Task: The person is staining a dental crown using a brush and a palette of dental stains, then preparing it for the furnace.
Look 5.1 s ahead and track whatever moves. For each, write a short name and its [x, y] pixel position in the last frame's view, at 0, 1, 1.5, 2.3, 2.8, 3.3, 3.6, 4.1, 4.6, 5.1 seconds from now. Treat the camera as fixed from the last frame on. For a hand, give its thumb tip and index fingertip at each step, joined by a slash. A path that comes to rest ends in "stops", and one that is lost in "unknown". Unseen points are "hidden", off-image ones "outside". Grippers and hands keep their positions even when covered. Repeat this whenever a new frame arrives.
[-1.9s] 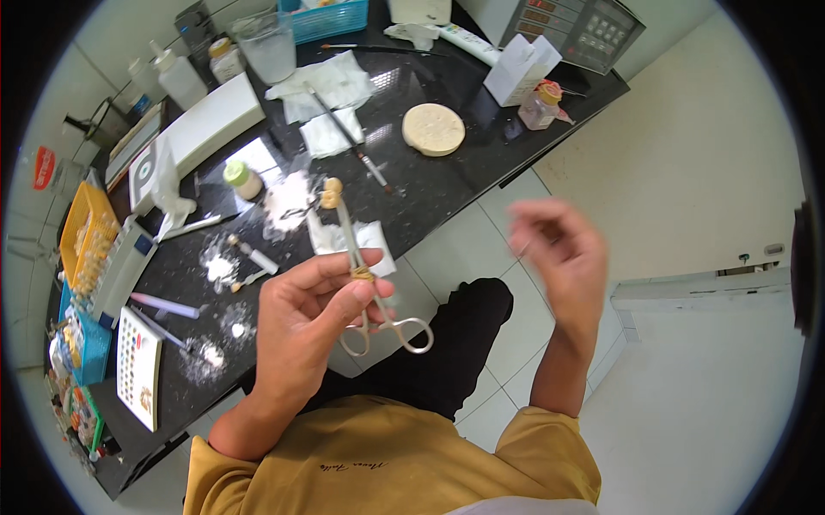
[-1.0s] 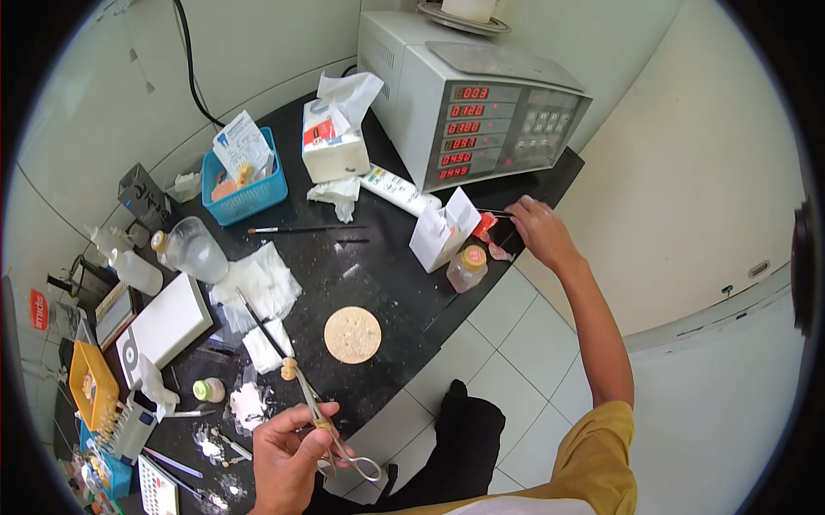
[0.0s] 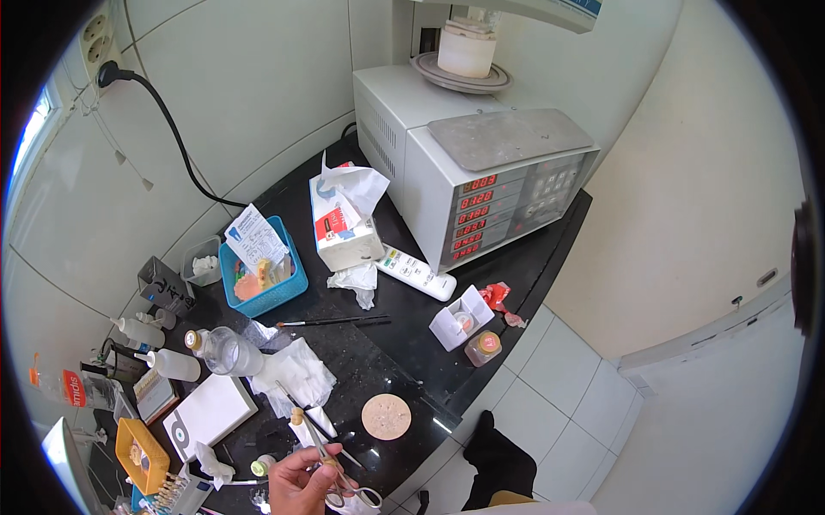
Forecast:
steel locking forceps with rubber band: [329, 462] [330, 472] [351, 496] [380, 464] [377, 464] [365, 473] [373, 471] [374, 475] [376, 470] [377, 465]
small tan dental crown: [297, 416] [285, 434] [313, 465] [347, 428] [348, 426] [361, 431] [376, 431] [379, 436] [378, 440] [384, 435]
long curved steel tweezers: hidden hidden hidden [384, 440] [387, 442] [411, 393] [406, 407] [406, 413] [404, 407] [408, 396]
left hand: [324, 461]/[327, 447] [331, 475]/[331, 454] [355, 502]/[358, 477] [380, 472]/[382, 451] [378, 471]/[382, 451] [369, 481]/[369, 462] [376, 481]/[375, 464] [379, 483]/[378, 465] [376, 477]/[377, 462] [380, 483]/[372, 482]
right hand: [452, 486]/[444, 486] [419, 459]/[419, 457] [411, 440]/[408, 444] [421, 433]/[399, 431] [413, 427]/[399, 431] [444, 375]/[419, 376] [440, 376]/[404, 389] [440, 381]/[404, 396] [433, 377]/[402, 391] [430, 370]/[407, 381]

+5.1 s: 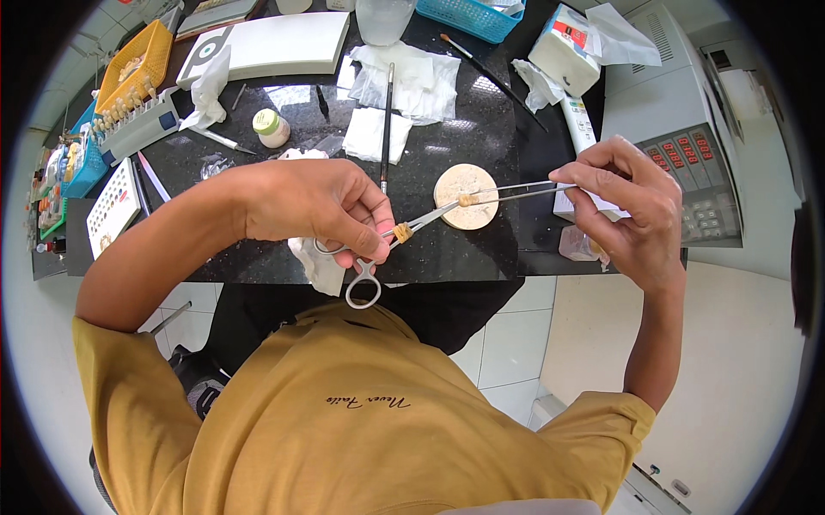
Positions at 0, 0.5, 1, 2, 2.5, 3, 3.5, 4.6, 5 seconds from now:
steel locking forceps with rubber band: [401, 233] [426, 142] [490, 113] [485, 121] stops
small tan dental crown: [468, 200] [569, 127] [622, 146] [510, 188] [502, 195] [495, 198] [491, 197] [483, 201] [483, 201]
long curved steel tweezers: [535, 188] [620, 147] [650, 182] [572, 204] [569, 204] [567, 206] [566, 201] [561, 203] [681, 252]
left hand: [386, 256]/[373, 248] [414, 160]/[402, 154] [481, 106]/[475, 101] [442, 184]/[461, 161] [453, 275]/[465, 225] [452, 276]/[466, 226] unknown
right hand: [580, 188]/[564, 170] [644, 170]/[637, 151] [662, 208]/[647, 183] [595, 216]/[592, 201] [590, 214]/[589, 199] [591, 212]/[587, 194] [589, 207]/[585, 189] [583, 211]/[581, 194] [697, 303]/[701, 279]

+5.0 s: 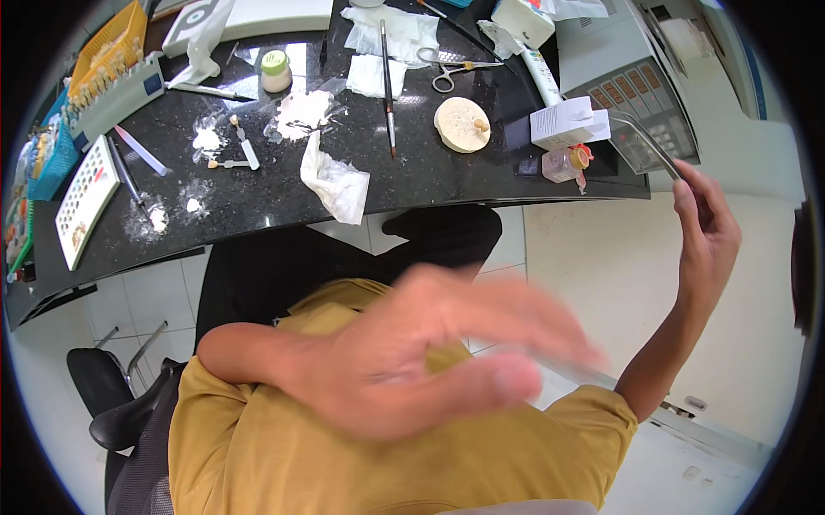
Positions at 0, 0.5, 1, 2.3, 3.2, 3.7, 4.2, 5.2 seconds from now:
long curved steel tweezers: [654, 145] [639, 278] [702, 156] [706, 86] [707, 86] [707, 86] [707, 86] [714, 104]
left hand: [510, 356]/[581, 342] [553, 490]/[551, 511] [721, 257]/[711, 272] [566, 298]/[555, 292] [556, 304]/[545, 297] [557, 303]/[547, 296] unknown
right hand: [677, 181]/[675, 165] [641, 292]/[641, 281] [708, 159]/[702, 146] [712, 81]/[701, 77] [713, 84]/[701, 78] [712, 82]/[701, 77] [711, 81]/[701, 77] [718, 105]/[709, 100]

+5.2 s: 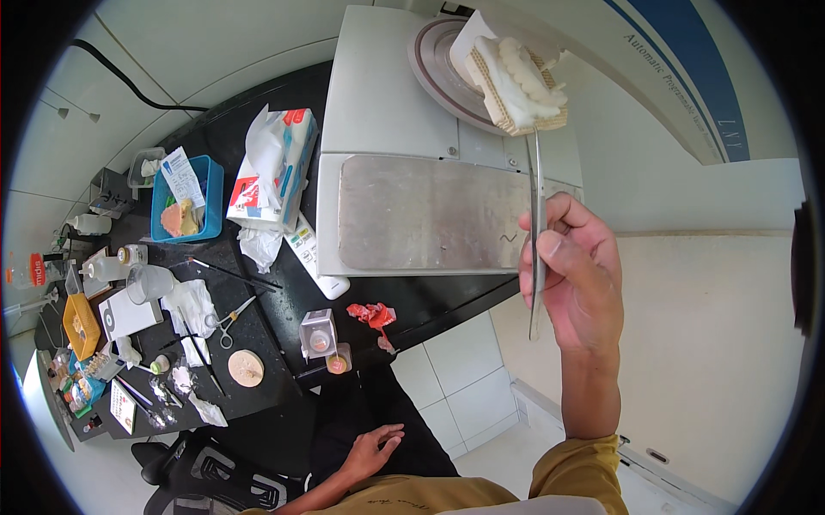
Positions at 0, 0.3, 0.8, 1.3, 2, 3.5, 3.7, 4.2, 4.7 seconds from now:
small tan dental crown: hidden hidden hidden hidden hidden [253, 367] [253, 367] [239, 377] [244, 380]
long curved steel tweezers: [536, 232] [493, 277] [456, 297] [448, 299] [451, 304] [390, 436] [384, 436] [358, 429] [341, 431]
square honeycomb tray with white firing pad: [518, 85] [477, 147] [436, 191] [425, 192] [424, 197] [417, 197] stops
left hand: [397, 435]/[400, 422] [401, 439]/[405, 425] [422, 453]/[431, 441] [421, 374]/[418, 337] [453, 317]/[417, 257] [271, 370]/[215, 359] [271, 368]/[214, 355] [252, 380]/[190, 361] [260, 380]/[157, 336]
right hand: [545, 235]/[529, 219] [496, 286]/[484, 270] [459, 303]/[451, 290] [447, 299]/[440, 288] [453, 302]/[441, 295] [391, 443]/[386, 432] [385, 443]/[379, 430] [360, 436]/[353, 424] [340, 433]/[336, 421]

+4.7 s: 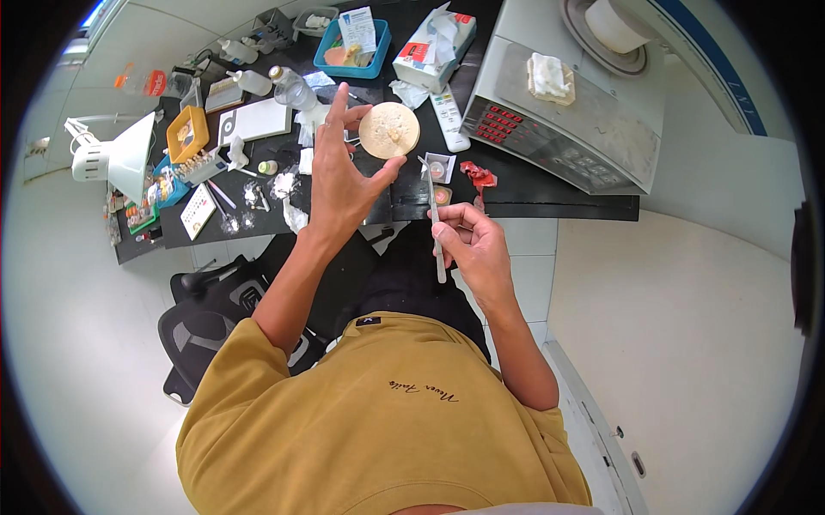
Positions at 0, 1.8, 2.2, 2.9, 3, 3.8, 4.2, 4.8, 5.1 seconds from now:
small tan dental crown: [396, 135] [609, 81] [651, 54] [654, 25] [654, 22] [649, 22] hidden hidden hidden
long curved steel tweezers: [436, 223] [604, 153] [641, 89] [643, 67] [642, 62] [644, 78] [563, 203] [507, 176] [508, 176]
round beige firing tray: [389, 130] [598, 71] [635, 43] [638, 16] stops
left hand: [396, 154]/[345, 83] [525, 131]/[489, 32] [471, 175]/[436, 96] [450, 205]/[424, 140] [450, 206]/[424, 141] [443, 211]/[425, 151] [414, 244]/[405, 201] [373, 328]/[361, 311] [362, 299]/[354, 286]
right hand: [437, 221]/[434, 216] [600, 156]/[594, 149] [652, 115]/[642, 107] [669, 75]/[660, 69] [669, 72]/[659, 67] [672, 91]/[659, 83] [571, 215]/[565, 206] [514, 181]/[515, 170] [514, 181]/[517, 169]

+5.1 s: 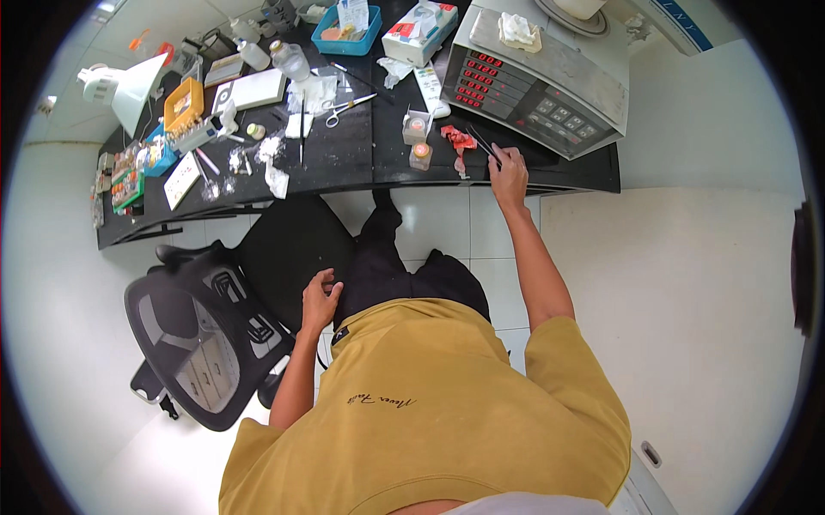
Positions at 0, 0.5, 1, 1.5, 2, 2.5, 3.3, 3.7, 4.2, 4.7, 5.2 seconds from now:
left hand: [338, 281]/[330, 267] [279, 243]/[276, 233] [280, 225]/[276, 209] [287, 224]/[276, 208] [292, 217]/[278, 207] [338, 201]/[324, 189] [305, 205]/[299, 201] [297, 219]/[292, 208] [280, 254]/[277, 246] [286, 268]/[285, 264] [318, 276]/[332, 288]
right hand: [493, 154]/[495, 142] [535, 144]/[546, 131] [527, 137]/[543, 123] [533, 133]/[545, 119] [554, 193]/[568, 183] [440, 244]/[462, 241] [439, 235]/[440, 240] [438, 233]/[455, 225] [433, 254]/[439, 245] [442, 288]/[449, 291] [465, 281]/[467, 286]

